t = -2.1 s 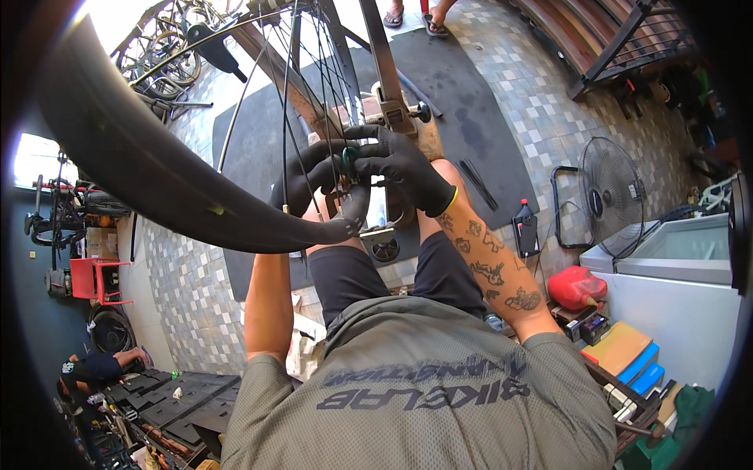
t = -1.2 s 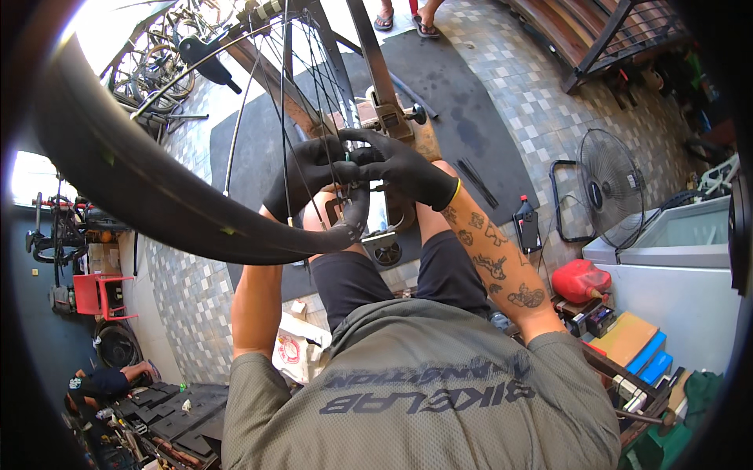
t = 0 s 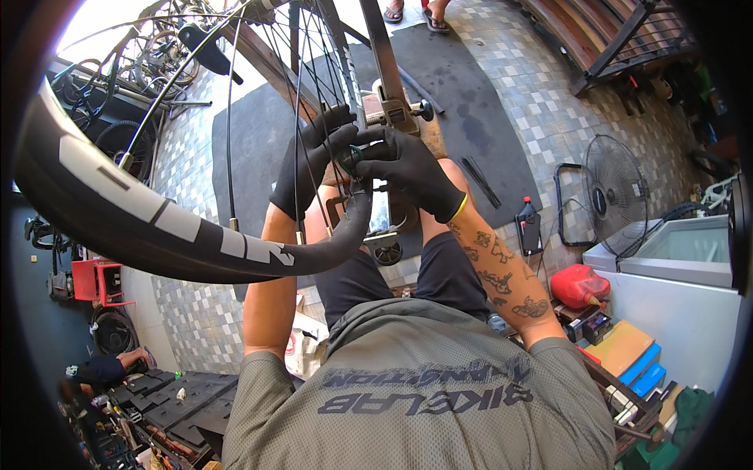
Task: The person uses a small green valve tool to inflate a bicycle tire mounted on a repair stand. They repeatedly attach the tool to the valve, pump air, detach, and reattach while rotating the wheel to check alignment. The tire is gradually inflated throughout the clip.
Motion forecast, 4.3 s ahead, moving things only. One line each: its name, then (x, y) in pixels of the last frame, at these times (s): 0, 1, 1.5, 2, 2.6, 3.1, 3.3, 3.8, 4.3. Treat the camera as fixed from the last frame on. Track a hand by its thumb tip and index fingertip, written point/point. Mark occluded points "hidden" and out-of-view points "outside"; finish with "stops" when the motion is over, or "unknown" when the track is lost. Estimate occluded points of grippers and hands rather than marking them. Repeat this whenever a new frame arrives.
small green ring-shaped tool: (352, 157) (355, 154) (355, 153) (357, 132) (345, 169) (345, 169) (344, 169) (344, 159) (348, 161)
left hand: (347, 129)/(347, 114) (359, 152)/(350, 149) (357, 156)/(346, 161) (340, 130)/(346, 136) (307, 131)/(341, 114) (305, 136)/(331, 122) (310, 146)/(325, 140) (358, 161)/(347, 164) (351, 173)/(357, 161)
right hand: (360, 167)/(353, 146) (357, 174)/(342, 143) (364, 173)/(352, 142) (366, 143)/(365, 130) (361, 180)/(356, 171) (357, 180)/(348, 152) (356, 174)/(341, 148) (361, 183)/(348, 146) (358, 176)/(343, 146)

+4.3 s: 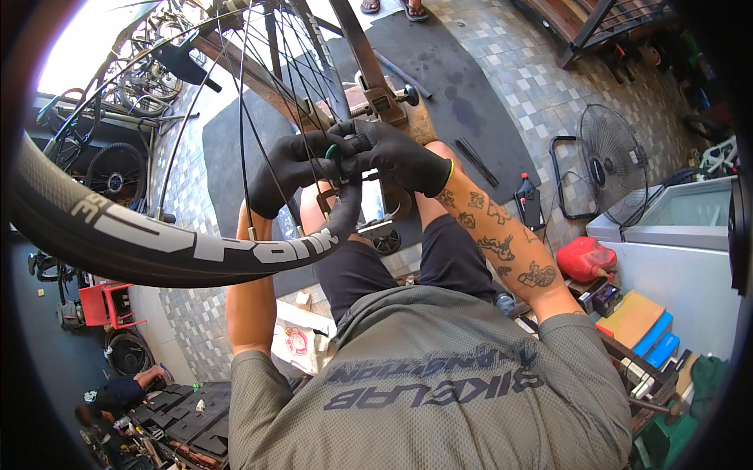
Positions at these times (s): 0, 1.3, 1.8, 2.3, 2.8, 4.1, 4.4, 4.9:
left hand: (338, 166)/(344, 154) (328, 120)/(329, 108) (327, 119)/(327, 107) (318, 150)/(328, 150) (343, 149)/(327, 159) (334, 107)/(341, 105) stops
right hand: (345, 168)/(329, 140) (347, 169)/(338, 150) (345, 172)/(335, 143) (343, 166)/(326, 147) (347, 171)/(323, 142) (352, 150)/(350, 143) (349, 161)/(345, 154) (349, 162)/(345, 151)

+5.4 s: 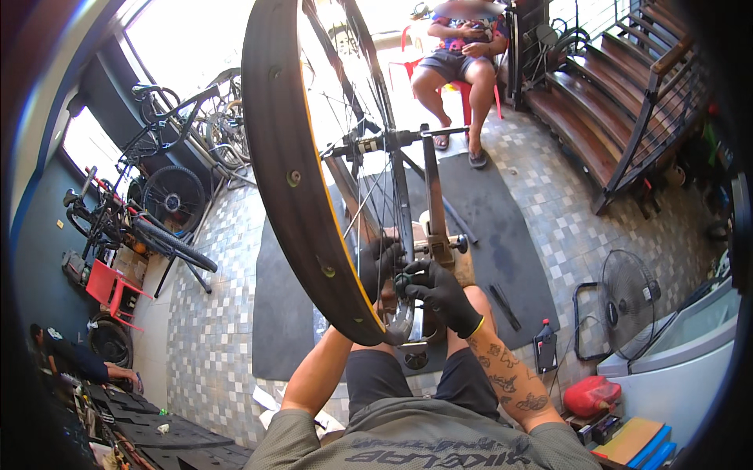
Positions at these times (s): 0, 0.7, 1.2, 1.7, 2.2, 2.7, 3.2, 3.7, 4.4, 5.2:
black spoked bicycle wheel: (329, 153) (340, 152) (344, 151) (345, 151) (307, 210) (312, 225) (302, 219) (343, 155) (363, 145) (411, 137)
left hand: (395, 247)/(398, 246) (411, 285)/(405, 284) (397, 289)/(409, 278) (403, 290)/(398, 288) (401, 272)/(397, 278) (403, 262)/(405, 246) (401, 263)/(408, 249) (390, 276)/(392, 273) (407, 284)/(407, 276) (394, 285)/(412, 272)
right hand: (406, 289)/(404, 275) (408, 301)/(397, 272) (404, 299)/(390, 276) (407, 299)/(394, 276) (411, 286)/(407, 278) (411, 291)/(410, 285) (409, 291)/(405, 277) (408, 291)/(401, 270) (413, 289)/(400, 263) (418, 299)/(400, 270)

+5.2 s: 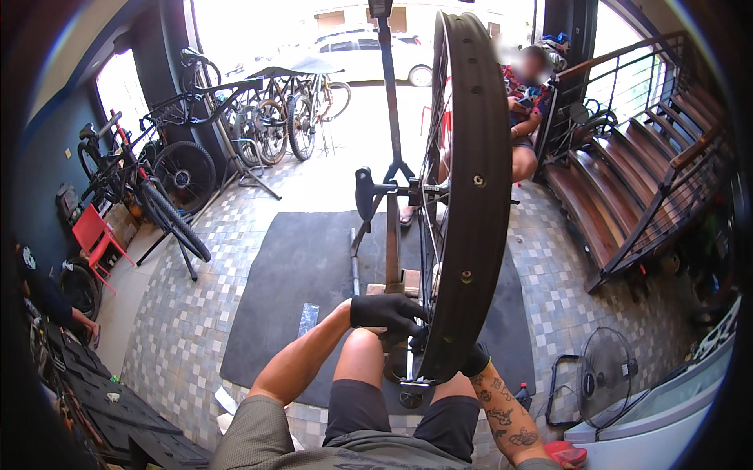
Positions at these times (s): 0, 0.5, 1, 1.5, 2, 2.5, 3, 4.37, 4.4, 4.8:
black spoked bicycle wheel: (464, 194) (463, 194) (451, 191) (417, 196) (386, 191) (388, 189) (394, 189) (322, 257) stops
small green ring-shaped tool: hidden hidden hidden hidden (439, 320) (419, 338) (418, 332) (418, 321) (417, 321) (413, 328)
left hand: (416, 326)/(433, 318) (427, 329)/(433, 319) (428, 321)/(421, 306) (424, 311)/(425, 293) (431, 302)/(431, 286) (433, 301)/(430, 281) (435, 302)/(436, 276) (428, 280)/(430, 259) (429, 280)/(430, 259) (401, 293)/(401, 295)
right hand: (432, 343)/(418, 313) (433, 341)/(422, 314) (435, 339)/(427, 326) (433, 320)/(423, 310) (442, 329)/(442, 319) (424, 348)/(422, 338) (422, 343)/(420, 336) (424, 334)/(421, 315) (424, 334)/(421, 311) (421, 334)/(415, 308)

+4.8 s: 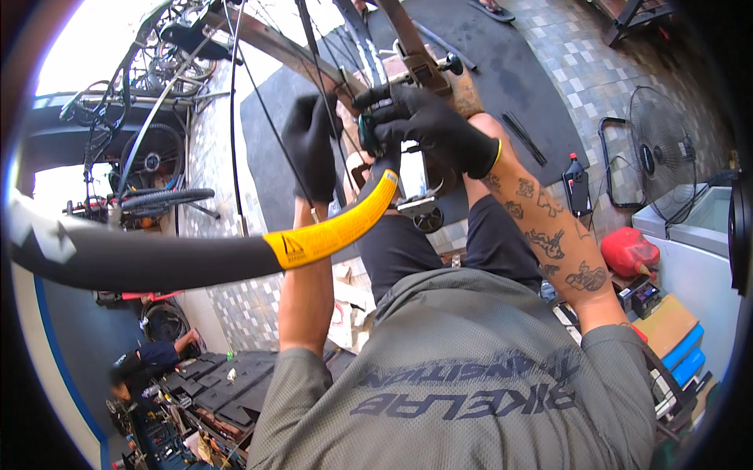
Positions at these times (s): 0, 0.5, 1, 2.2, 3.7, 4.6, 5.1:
black spoked bicycle wheel: (218, 129) (210, 102) (211, 104) (217, 105) (220, 108) (221, 39) (241, 44)
small green ring-shaped tool: (366, 133) (368, 134) (364, 130) (385, 78) (375, 118) stops
left hand: (331, 99)/(338, 100) (364, 134)/(375, 117) (379, 129)/(358, 137) (332, 107)/(345, 87) (369, 90)/(359, 69) (368, 125)/(383, 118) (357, 118)/(370, 109)
right hand: (378, 136)/(357, 107) (377, 139)/(361, 108) (387, 146)/(359, 114) (392, 95)/(389, 87) (376, 117)/(379, 101) (388, 137)/(366, 104) (386, 125)/(362, 107)

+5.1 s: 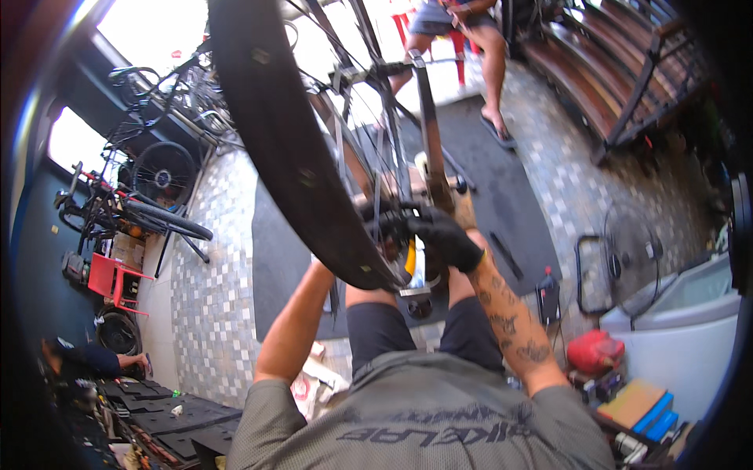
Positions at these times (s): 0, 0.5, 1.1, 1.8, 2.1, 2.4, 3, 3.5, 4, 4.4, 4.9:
black spoked bicycle wheel: (315, 123) (291, 143) (289, 155) (289, 157) (292, 156) (286, 164) (280, 161) (277, 162) (286, 155) stops
left hand: (385, 216)/(395, 212) (393, 226)/(407, 219) (402, 223)/(390, 226) (390, 239)/(403, 226) (402, 227)/(390, 231) (408, 223)/(389, 234) (401, 186)/(404, 189) (389, 182)/(394, 185) (391, 228)/(400, 217) (407, 223)/(402, 217) (396, 238)/(399, 228)
right hand: (408, 227)/(391, 209) (407, 234)/(391, 205) (406, 242)/(388, 213) (405, 242)/(390, 214) (410, 242)/(396, 216) (412, 244)/(402, 228) (408, 234)/(409, 226) (404, 234)/(401, 212) (402, 232)/(394, 204) (403, 241)/(387, 206) (404, 243)/(382, 207)

